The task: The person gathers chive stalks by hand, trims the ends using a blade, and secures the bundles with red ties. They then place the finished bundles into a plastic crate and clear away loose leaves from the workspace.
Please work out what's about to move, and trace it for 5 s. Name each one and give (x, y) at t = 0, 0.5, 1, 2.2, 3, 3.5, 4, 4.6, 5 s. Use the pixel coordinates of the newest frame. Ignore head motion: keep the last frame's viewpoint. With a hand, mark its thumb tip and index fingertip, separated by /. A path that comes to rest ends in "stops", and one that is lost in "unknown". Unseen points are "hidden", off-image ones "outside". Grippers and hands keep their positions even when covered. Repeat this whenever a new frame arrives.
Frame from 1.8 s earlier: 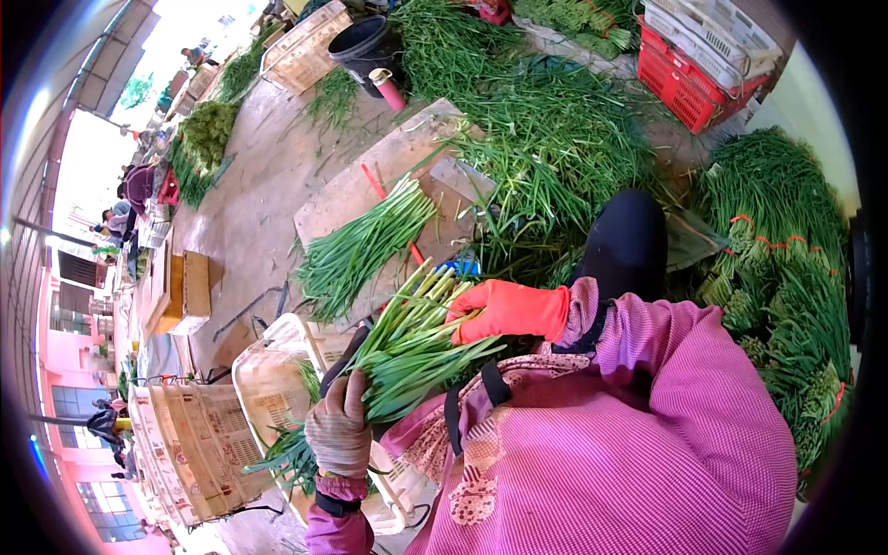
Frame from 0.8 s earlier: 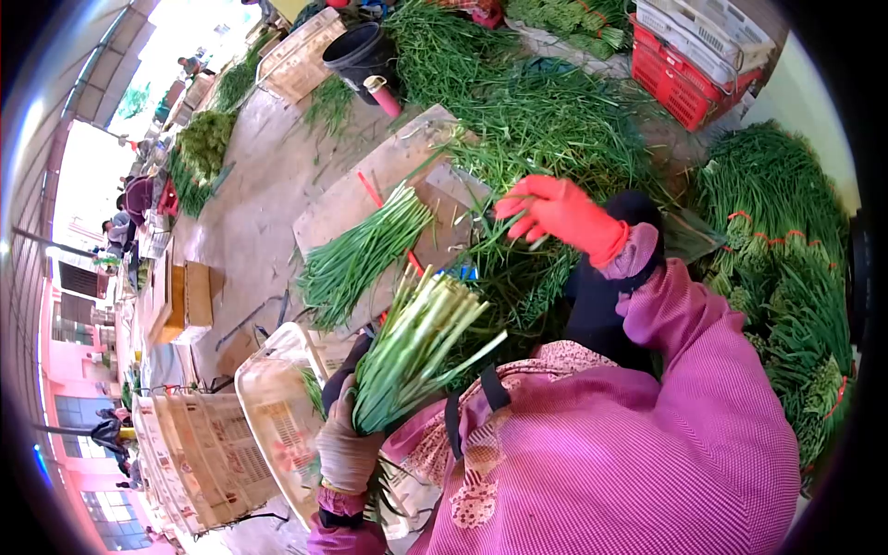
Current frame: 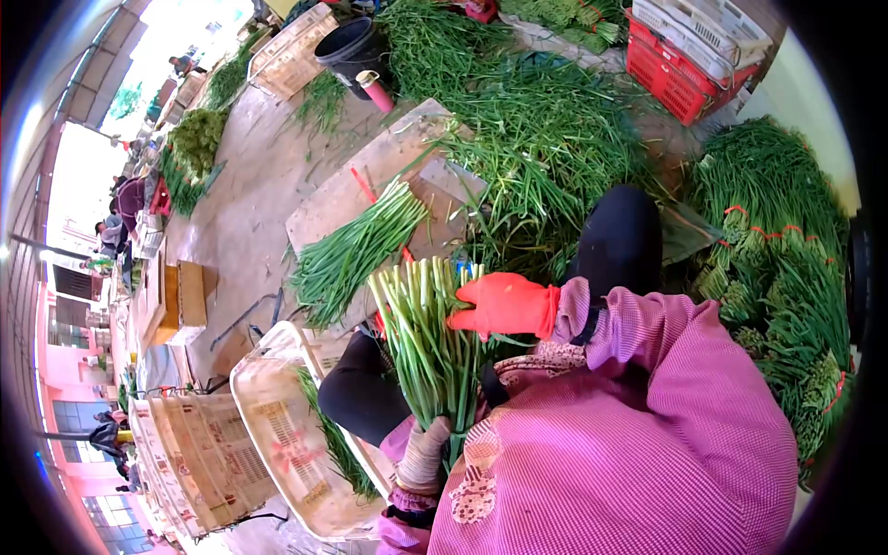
left hand: (448, 419)/(457, 385) (430, 414)/(445, 396) (419, 406)/(442, 392) (422, 412)/(433, 395) (414, 412)/(435, 399) (439, 415)/(438, 392) (432, 414)/(437, 398) (427, 414)/(437, 398) (426, 419)/(434, 402)
right hand: (451, 313)/(468, 310) (424, 324)/(440, 319) (484, 182)/(468, 187) (500, 195)/(503, 202) (448, 277)/(450, 273) (451, 267)/(455, 262) (492, 186)/(511, 186) (458, 296)/(478, 304) (472, 264)/(475, 270)

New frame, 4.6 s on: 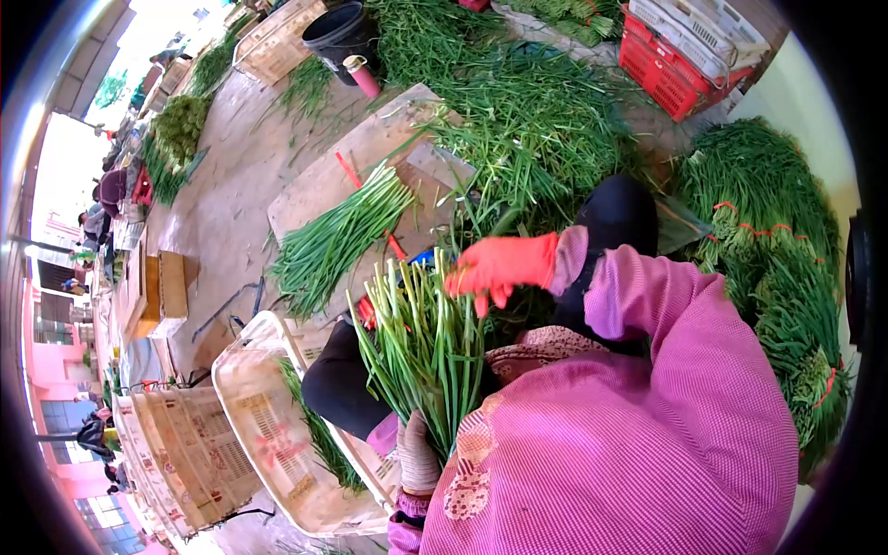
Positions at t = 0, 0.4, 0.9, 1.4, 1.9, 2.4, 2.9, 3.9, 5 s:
left hand: (416, 407)/(425, 389) (415, 412)/(423, 393) (421, 411)/(427, 392) (447, 413)/(431, 382) (429, 413)/(435, 394) (435, 417)/(428, 390) (433, 412)/(427, 383) (415, 411)/(429, 392) (434, 408)/(427, 384)
right hand: (449, 284)/(468, 292) (463, 250)/(466, 257) (428, 227)/(454, 210) (434, 215)/(430, 220) (450, 157)/(451, 132) (447, 284)/(448, 283) (405, 280)/(421, 270) (414, 247)/(410, 250) (438, 168)/(444, 159)

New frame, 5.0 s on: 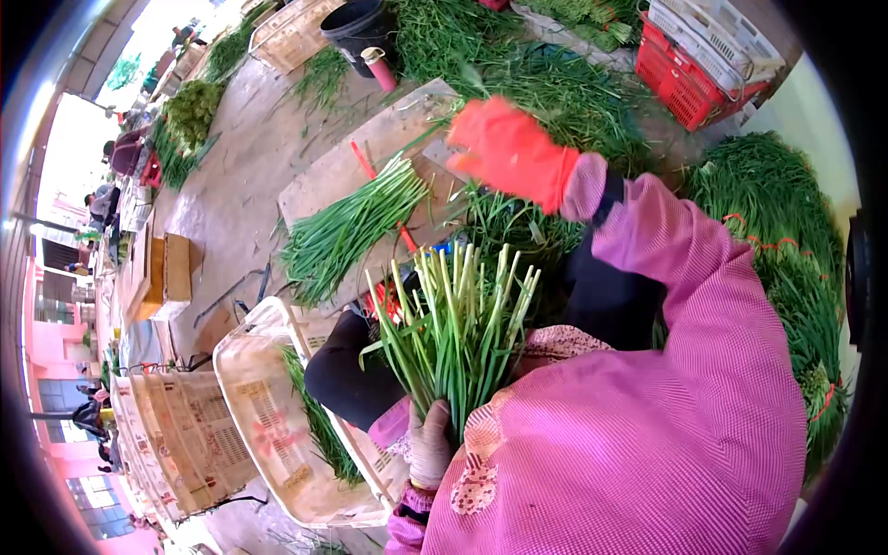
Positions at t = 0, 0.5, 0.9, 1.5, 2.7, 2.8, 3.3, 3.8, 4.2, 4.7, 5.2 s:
bunch of green chive stalks: (451, 348) (448, 353) (454, 349) (457, 357) (459, 349) (460, 351) (428, 352) (430, 358) (423, 360) stops
left hand: (442, 400)/(435, 377) (438, 403)/(430, 378) (462, 402)/(442, 374) (440, 400)/(440, 377) (475, 409)/(437, 363) (479, 408)/(443, 367) (425, 407)/(440, 387) (432, 407)/(438, 386) (415, 410)/(436, 390) stops
right hand: (458, 160)/(465, 152) (441, 277)/(421, 251) (451, 283)/(446, 272) (441, 326)/(421, 288) (471, 261)/(477, 262) (454, 256)/(453, 259) (442, 217)/(454, 218) (414, 247)/(423, 236) (423, 295)/(461, 279) (429, 312)/(448, 313) (447, 272)/(455, 273)

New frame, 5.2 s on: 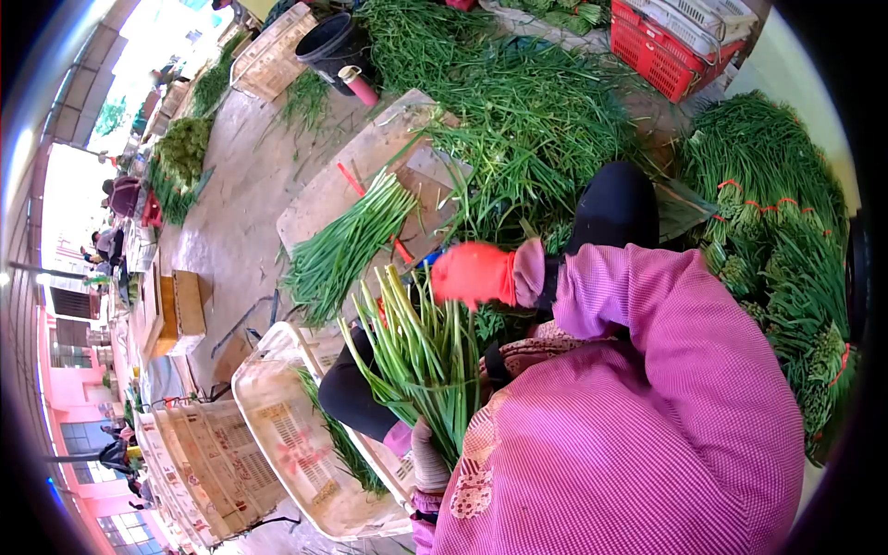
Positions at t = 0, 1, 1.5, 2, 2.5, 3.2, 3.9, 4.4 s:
bunch of green chive stalks: (423, 365) (425, 365) (422, 369) (421, 369) (412, 379) (404, 382) (415, 374) (411, 371)
left hand: (420, 415)/(439, 397) (422, 417)/(437, 400) (418, 418)/(427, 401) (416, 419)/(434, 398) (407, 421)/(407, 397) (399, 426)/(407, 402) (408, 423)/(421, 408) (414, 423)/(425, 399)
right hand: (437, 281)/(445, 281) (444, 278)/(470, 273) (460, 241)/(483, 233) (468, 213)/(473, 207) (447, 378)/(447, 368) (446, 124)/(427, 144) (421, 288)/(414, 289) (440, 321)/(441, 323)

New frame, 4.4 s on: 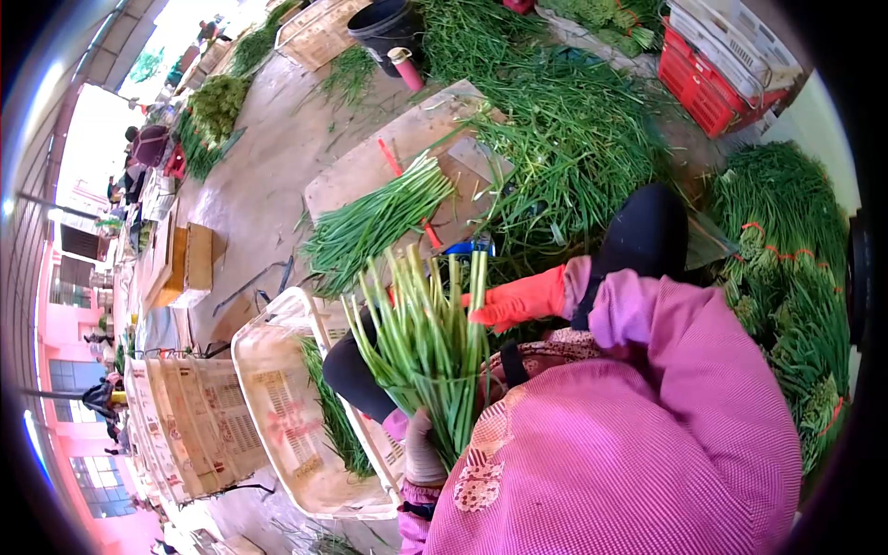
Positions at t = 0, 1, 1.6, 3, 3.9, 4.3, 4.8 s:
bunch of green chive stalks: (430, 354) (445, 338) (456, 341) (473, 348) stops
left hand: (425, 406)/(438, 384) (478, 378)/(407, 340) (459, 369)/(460, 346) (444, 363)/(461, 352) (445, 361)/(464, 351) (442, 364)/(459, 351) (434, 365)/(455, 346)
right hand: (470, 307)/(464, 311) (444, 295)/(421, 318) (446, 307)/(431, 288) (447, 276)/(442, 272) (464, 268)/(479, 253) (461, 313)/(468, 309) (526, 267)/(545, 250)

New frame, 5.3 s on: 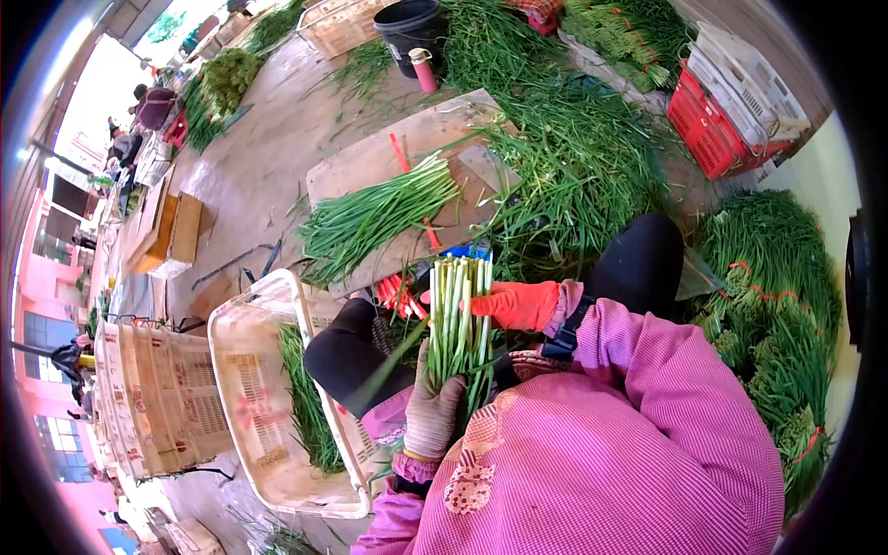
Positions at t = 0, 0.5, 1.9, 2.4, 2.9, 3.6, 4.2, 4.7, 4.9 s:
bunch of green chive stalks: (458, 344) (452, 344) (450, 298) (452, 293) (478, 302) (483, 300) (485, 294) stops
left hand: (457, 377)/(432, 341) (448, 372)/(451, 356) (418, 284)/(433, 254) (420, 294)/(442, 258) (453, 277)/(469, 252) (447, 270)/(477, 250) (473, 275)/(490, 264) (455, 268)/(494, 268) (453, 270)/(489, 268)
right hand: (468, 300)/(434, 298) (424, 304)/(408, 302) (405, 245)/(401, 189) (453, 262)/(437, 226) (421, 256)/(427, 221) (442, 257)/(461, 246) (459, 187)/(466, 183) (447, 227)/(457, 241) (502, 134)/(489, 150)

